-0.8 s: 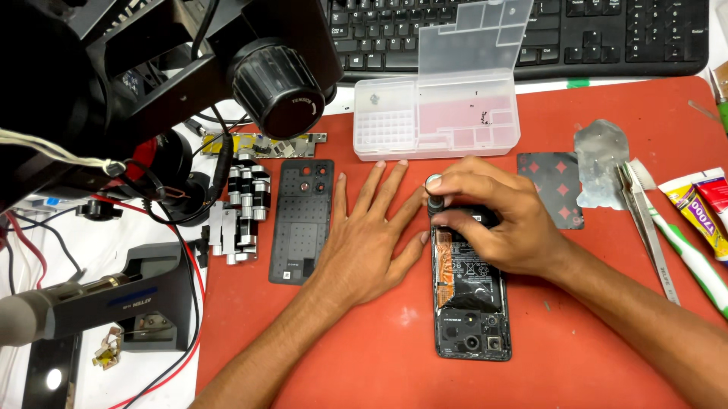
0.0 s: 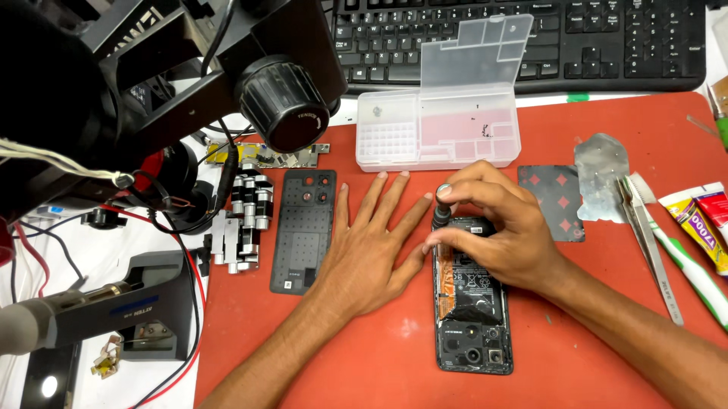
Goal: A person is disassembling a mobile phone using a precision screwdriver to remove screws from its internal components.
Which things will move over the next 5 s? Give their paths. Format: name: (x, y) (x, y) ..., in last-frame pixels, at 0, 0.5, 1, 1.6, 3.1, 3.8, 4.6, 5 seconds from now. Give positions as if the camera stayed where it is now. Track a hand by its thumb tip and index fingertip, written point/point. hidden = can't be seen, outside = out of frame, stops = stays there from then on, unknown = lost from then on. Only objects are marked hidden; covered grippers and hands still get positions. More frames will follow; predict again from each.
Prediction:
right hand: (427, 242)/(443, 194) (428, 245)/(435, 209) (437, 230)/(439, 201) (439, 228)/(429, 205) (435, 227)/(440, 189) (442, 219)/(445, 175) (447, 217)/(443, 180) (428, 240)/(443, 201)

